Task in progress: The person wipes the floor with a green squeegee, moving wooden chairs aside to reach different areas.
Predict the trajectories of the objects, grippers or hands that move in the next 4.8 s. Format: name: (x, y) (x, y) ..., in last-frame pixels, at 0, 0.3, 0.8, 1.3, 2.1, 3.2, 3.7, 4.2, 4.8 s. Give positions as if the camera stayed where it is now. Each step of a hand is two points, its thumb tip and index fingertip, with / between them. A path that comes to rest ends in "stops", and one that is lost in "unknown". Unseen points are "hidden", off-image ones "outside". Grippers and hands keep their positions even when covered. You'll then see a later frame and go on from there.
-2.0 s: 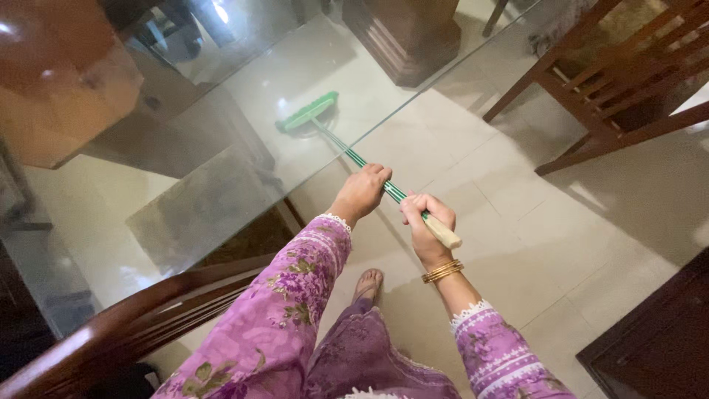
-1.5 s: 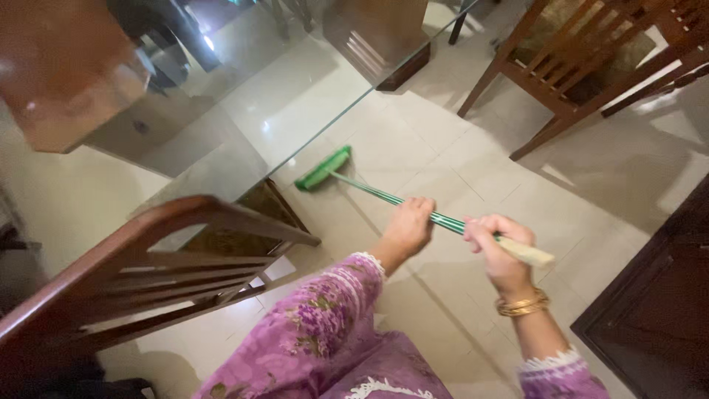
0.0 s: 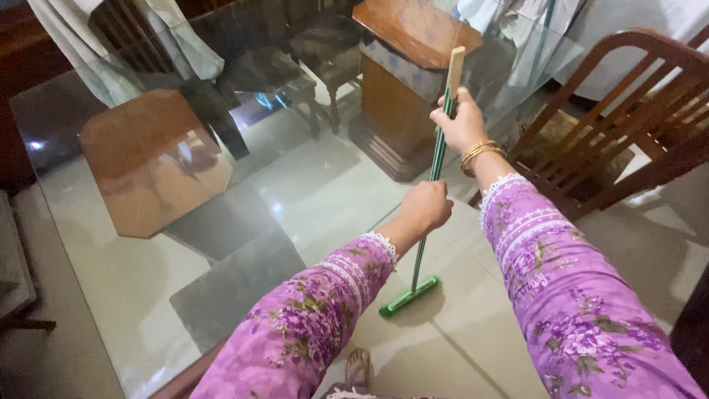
green long-handled squeegee: (433, 183) (428, 172) (429, 169) (432, 176) (455, 177) stops
wooden slat-back chair with olive cushion: (227, 344) (227, 344) (227, 344) (227, 344) (311, 302) (315, 352) (341, 391) outside outside
left hand: (451, 203)/(440, 196) (448, 194)/(439, 190) (450, 192)/(444, 186) (437, 199)/(433, 195) (343, 227)/(342, 215) (309, 395)/(312, 372) outside outside outside
right hand: (433, 113)/(445, 104) (422, 117)/(431, 108) (423, 131)/(434, 124) (435, 182)/(435, 176) (346, 238)/(355, 212) (399, 367)/(415, 343) outside/(438, 397) outside outside

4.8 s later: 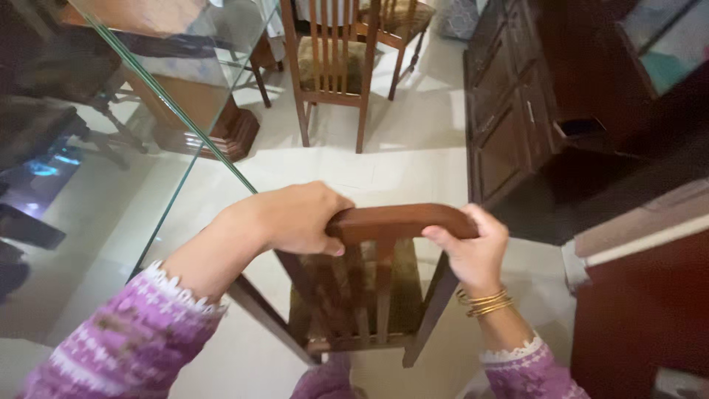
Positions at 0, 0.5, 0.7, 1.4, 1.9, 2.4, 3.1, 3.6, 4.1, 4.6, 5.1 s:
green long-handled squeegee: (199, 135) (199, 135) (199, 135) (199, 135) (199, 135) (199, 135) (113, 62) (155, 66) (164, 89) (176, 145) (177, 147)
wooden slat-back chair with olive cushion: (357, 283) (358, 190) (348, 163) (294, 103) (284, 59) (289, 93) stops
left hand: (337, 252)/(342, 221) (357, 133)/(363, 113) (342, 103)/(347, 83) (271, 37)/(268, 30) (306, 4)/(305, 7) outside (163, 76)/(146, 86) (195, 93)/(184, 102) (193, 109)/(188, 113) (197, 161)/(194, 159) (205, 162)/(200, 162)
right hand: (426, 227)/(444, 223) (429, 119)/(442, 121) (407, 85)/(420, 87) outside/(320, 11) outside outside (92, 55)/(82, 29) (108, 43)/(136, 51) (132, 52)/(155, 57) (165, 125)/(184, 125) (171, 125)/(190, 120)

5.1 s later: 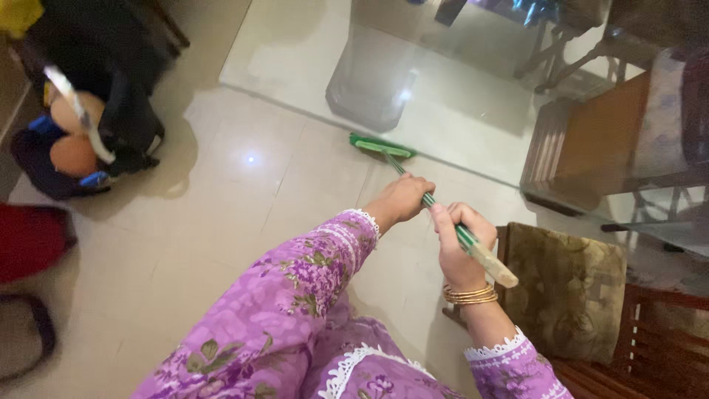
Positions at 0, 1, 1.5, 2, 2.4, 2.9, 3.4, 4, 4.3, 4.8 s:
green long-handled squeegee: (423, 196) (400, 191) (348, 171) (337, 195) (291, 186) (231, 164) (236, 102) (234, 2) outside outside
left hand: (427, 204)/(427, 197) (400, 195)/(401, 188) (349, 173)/(351, 170) (346, 206)/(344, 196) (300, 198)/(298, 189) (231, 169)/(224, 170) (240, 107)/(232, 107) (237, 7)/(237, 7) outside outside
right hand: (436, 207)/(449, 232) (430, 200)/(425, 231) (310, 178)/(326, 204) (291, 200)/(302, 238) (203, 163)/(224, 206) (84, 116)/(127, 145) (84, 2)/(121, 41) outside outside outside

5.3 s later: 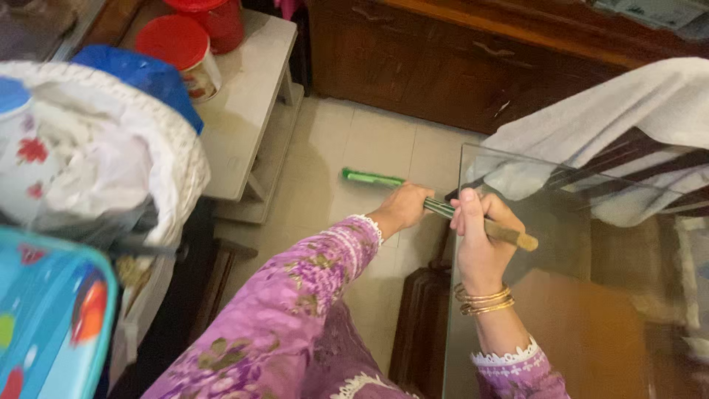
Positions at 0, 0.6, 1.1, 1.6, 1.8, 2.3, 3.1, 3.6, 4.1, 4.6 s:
green long-handled squeegee: (429, 203) (412, 156) (419, 149) (441, 160) (441, 158) (423, 138) (417, 140) (425, 146) (460, 126) (439, 96)
left hand: (431, 212)/(429, 204) (408, 174)/(418, 168) (416, 170)/(423, 163) (428, 178)/(440, 175) (426, 180)/(438, 174) (417, 158)/(431, 153) (405, 158)/(422, 151) (410, 161)/(425, 154) (447, 145)/(459, 136) (426, 110)/(440, 99)
right hand: (469, 191)/(471, 225) (424, 157)/(426, 179) (438, 156)/(450, 176) (474, 158)/(486, 183) (483, 151)/(491, 179) (448, 123)/(450, 154) (450, 117)/(453, 143) (459, 115)/(470, 141) (520, 90)/(518, 123) (459, 80)/(467, 102)

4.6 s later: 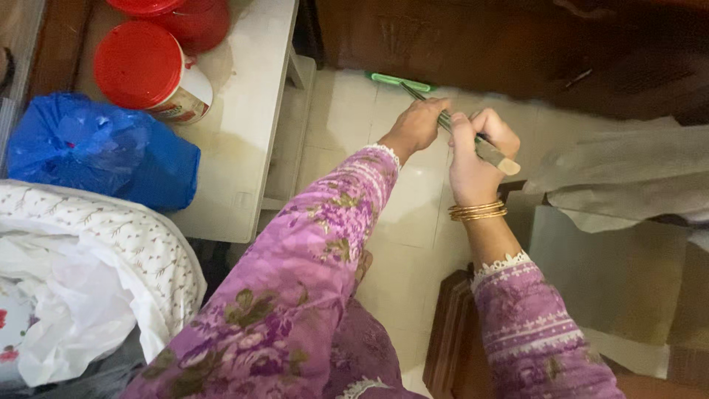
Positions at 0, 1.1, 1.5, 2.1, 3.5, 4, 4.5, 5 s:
green long-handled squeegee: (441, 116) (449, 170) (443, 151) (373, 126) (479, 210) (460, 201) (459, 206) (464, 243)
left hand: (431, 122)/(448, 108) (447, 176)/(454, 170) (439, 148)/(458, 139) (371, 138)/(382, 126) (461, 202)/(472, 196) (449, 192)/(461, 183) (444, 196)/(455, 188) (452, 236)/(459, 227)
right hand: (458, 114)/(469, 144) (506, 137)/(521, 172) (524, 123)/(511, 169) (381, 123)/(393, 149) (561, 230)/(571, 273) (487, 226)/(504, 251) (506, 230)/(517, 253) (538, 277)/(548, 308)

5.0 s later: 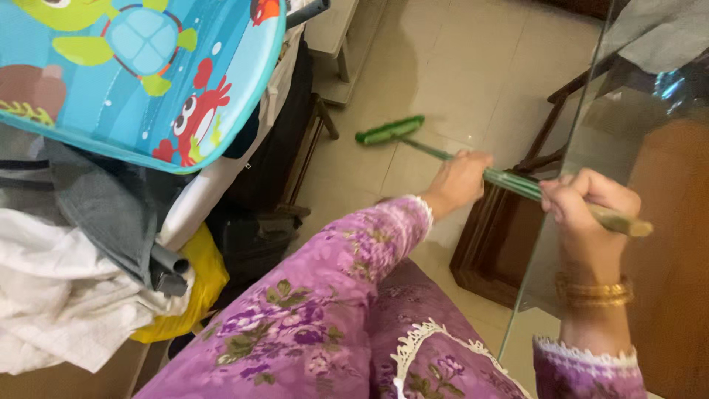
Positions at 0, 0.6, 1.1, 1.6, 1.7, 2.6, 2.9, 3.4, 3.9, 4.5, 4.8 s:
green long-handled squeegee: (485, 174) (525, 186) (523, 140) (526, 151) (526, 160) (536, 259) (536, 240) (501, 220) (488, 213) (468, 276) (484, 275)
left hand: (474, 183)/(483, 174) (509, 188)/(531, 181) (513, 145)/(527, 144) (511, 155)/(526, 154) (509, 166)/(526, 165) (522, 256)/(529, 251) (519, 226)/(540, 224) (487, 210)/(498, 205) (479, 204)/(490, 204) (468, 270)/(484, 269) (482, 269)/(496, 268)
right hand: (556, 187)/(562, 218) (650, 191)/(648, 243) (562, 129)/(564, 161) (578, 156)/(578, 181) (585, 160)/(585, 186) (664, 302)/(657, 350) (633, 283)/(627, 324) (533, 247)/(543, 275) (519, 240)/(522, 266) (523, 308)/(517, 349) (560, 303)/(559, 348)

